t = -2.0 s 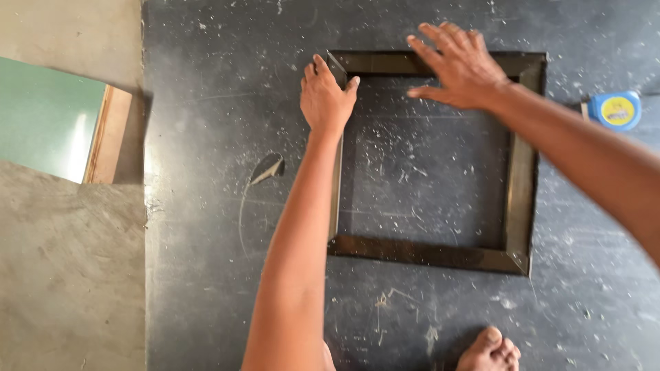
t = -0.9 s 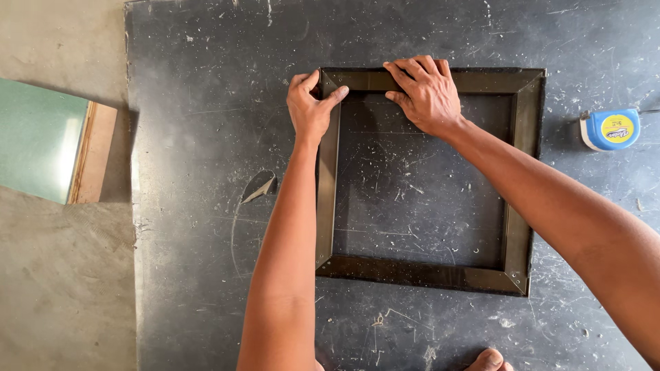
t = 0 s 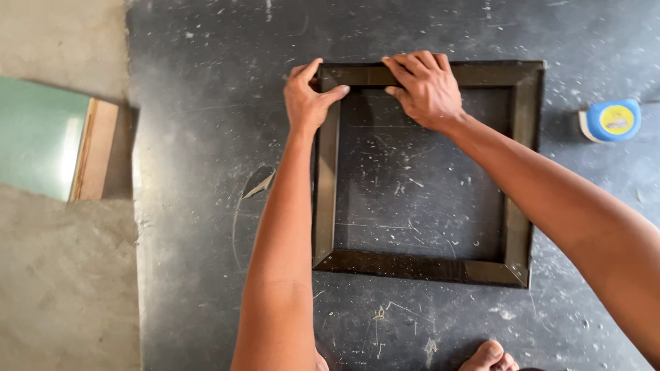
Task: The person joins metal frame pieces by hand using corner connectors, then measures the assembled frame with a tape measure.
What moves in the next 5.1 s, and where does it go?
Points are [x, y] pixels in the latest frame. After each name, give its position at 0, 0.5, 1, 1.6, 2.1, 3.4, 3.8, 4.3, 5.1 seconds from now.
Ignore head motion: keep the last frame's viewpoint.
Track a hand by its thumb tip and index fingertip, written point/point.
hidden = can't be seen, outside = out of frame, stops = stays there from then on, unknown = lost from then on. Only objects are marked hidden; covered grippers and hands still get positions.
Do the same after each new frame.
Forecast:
square dark bronze metal frame: [425, 172] [426, 171] [421, 174] [415, 172] [432, 159] stops
left hand: [347, 92]/[321, 62] [441, 112]/[449, 50] [501, 96]/[515, 60] [498, 97]/[512, 61] [466, 118]/[462, 71] [320, 263]/[305, 254] [333, 262]/[308, 218] [339, 288]/[369, 250] [357, 224]/[318, 200]
right hand: [386, 91]/[386, 57] [482, 115]/[539, 62] [516, 123]/[558, 88] [513, 120]/[554, 88] [530, 128]/[556, 99] [361, 227]/[345, 199] [509, 265]/[548, 227] [523, 279]/[559, 236] [513, 244]/[560, 225]

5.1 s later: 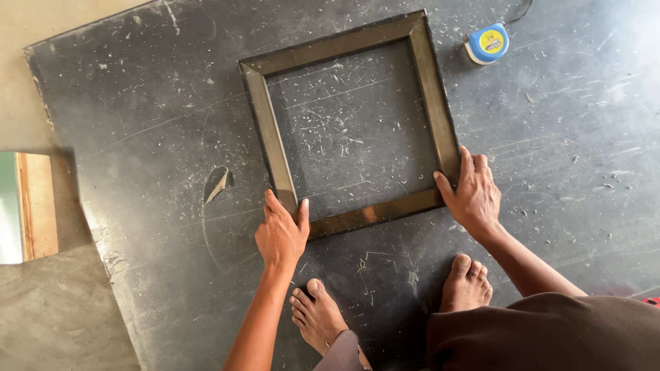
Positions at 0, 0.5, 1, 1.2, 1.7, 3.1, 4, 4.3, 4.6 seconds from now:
square dark bronze metal frame: [351, 127] [353, 131] [351, 128] [353, 129] [349, 126] [251, 105] [310, 139] [347, 126] [378, 124]
left hand: [305, 200]/[265, 191] [300, 203]/[264, 188] [299, 205]/[265, 190] [299, 204]/[265, 188] [295, 204]/[259, 189] [177, 194]/[92, 150] [389, 183]/[364, 152] [462, 188]/[453, 182] [490, 159]/[498, 161]
right hand: [437, 174]/[466, 146] [438, 172]/[461, 145] [436, 172]/[461, 145] [436, 173]/[461, 145] [436, 173]/[459, 147] [344, 167]/[359, 163] [340, 223]/[320, 209] [353, 221]/[330, 209] [334, 206]/[311, 196]

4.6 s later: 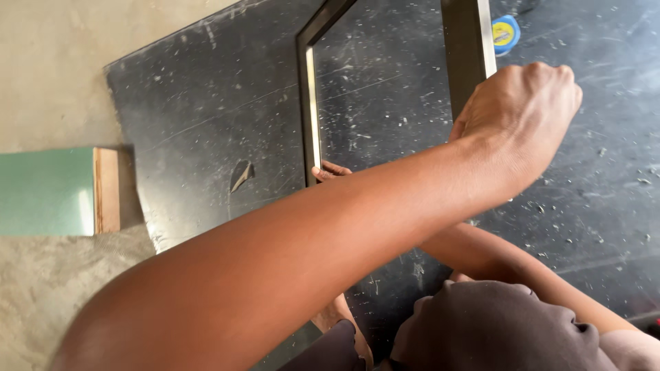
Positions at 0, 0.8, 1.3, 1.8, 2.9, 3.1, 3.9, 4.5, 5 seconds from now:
square dark bronze metal frame: [387, 93] [401, 113] [368, 103] [366, 100] [385, 94] [385, 96] [382, 97] [390, 91] [382, 90]
left hand: [491, 121]/[499, 123] [504, 174]/[505, 181] [475, 158]/[476, 160] [344, 199]/[346, 192] [315, 55]/[294, 37] [317, 57]/[294, 39] [318, 74]/[283, 54] [312, 166]/[304, 160] [309, 170]/[302, 165]
right hand: [340, 173]/[322, 164] [471, 209]/[430, 203] [486, 219]/[438, 216] [450, 169]/[417, 191] [325, 47]/[313, 18] [325, 49]/[313, 20] unknown

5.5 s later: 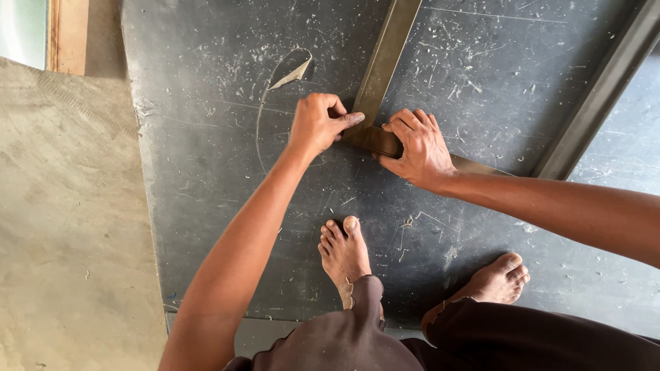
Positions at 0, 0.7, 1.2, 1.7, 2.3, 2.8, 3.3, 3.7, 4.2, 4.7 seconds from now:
square dark bronze metal frame: [500, 49] [525, 42] [525, 42] [525, 42] [499, 32] [478, 41] [495, 26] [469, 57] [461, 67] [456, 72]
left hand: [363, 115]/[345, 123] [402, 98]/[364, 84] [516, 224]/[568, 175] outside outside outside [592, 81]/[621, 35] [531, 217]/[535, 173] [524, 213]/[534, 178] [522, 215]/[530, 181]
right hand: [382, 157]/[388, 129] [486, 142]/[489, 77] outside outside outside outside [632, 69]/outside [553, 181]/[568, 166] [546, 188]/[551, 186] [542, 191]/[547, 189]

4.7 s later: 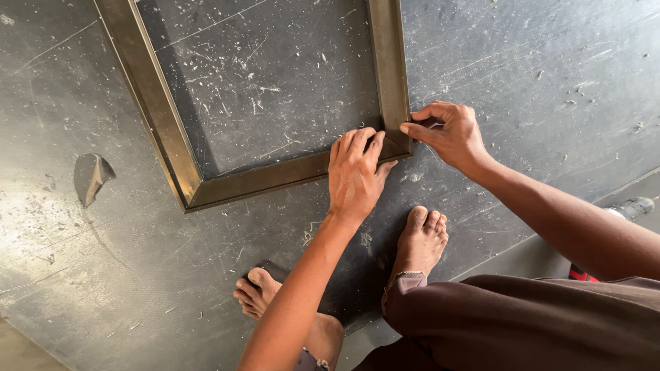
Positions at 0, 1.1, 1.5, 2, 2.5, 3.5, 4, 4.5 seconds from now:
square dark bronze metal frame: [263, 62] [264, 56] [270, 37] [255, 56] [229, 35] [185, 43] [144, 45] [144, 45]
left hand: [393, 164]/[381, 131] [395, 159]/[380, 126] [398, 158]/[374, 112] [144, 50]/[36, 38] outside outside outside [146, 84]/[57, 54]
right hand: [405, 128]/[412, 122] [406, 129]/[412, 123] [408, 117]/[416, 107] outside outside outside outside unknown

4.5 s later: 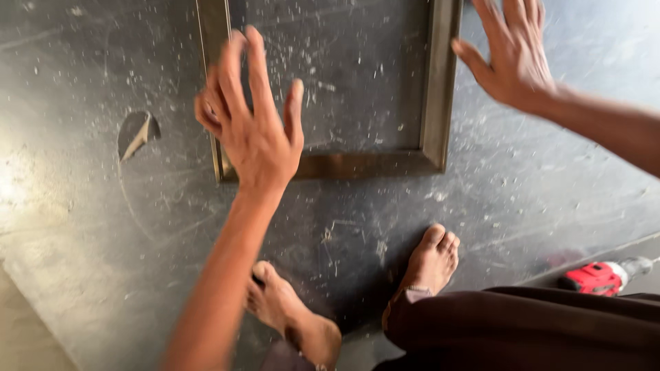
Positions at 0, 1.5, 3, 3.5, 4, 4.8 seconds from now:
square dark bronze metal frame: [330, 52] [350, 70] [347, 79] [349, 79] [344, 75] [350, 62]
left hand: [289, 84]/[242, 46] [235, 203]/[228, 196] [234, 194]/[241, 157] [237, 198]/[241, 163] [244, 199]/[238, 163] [241, 196]/[237, 158]

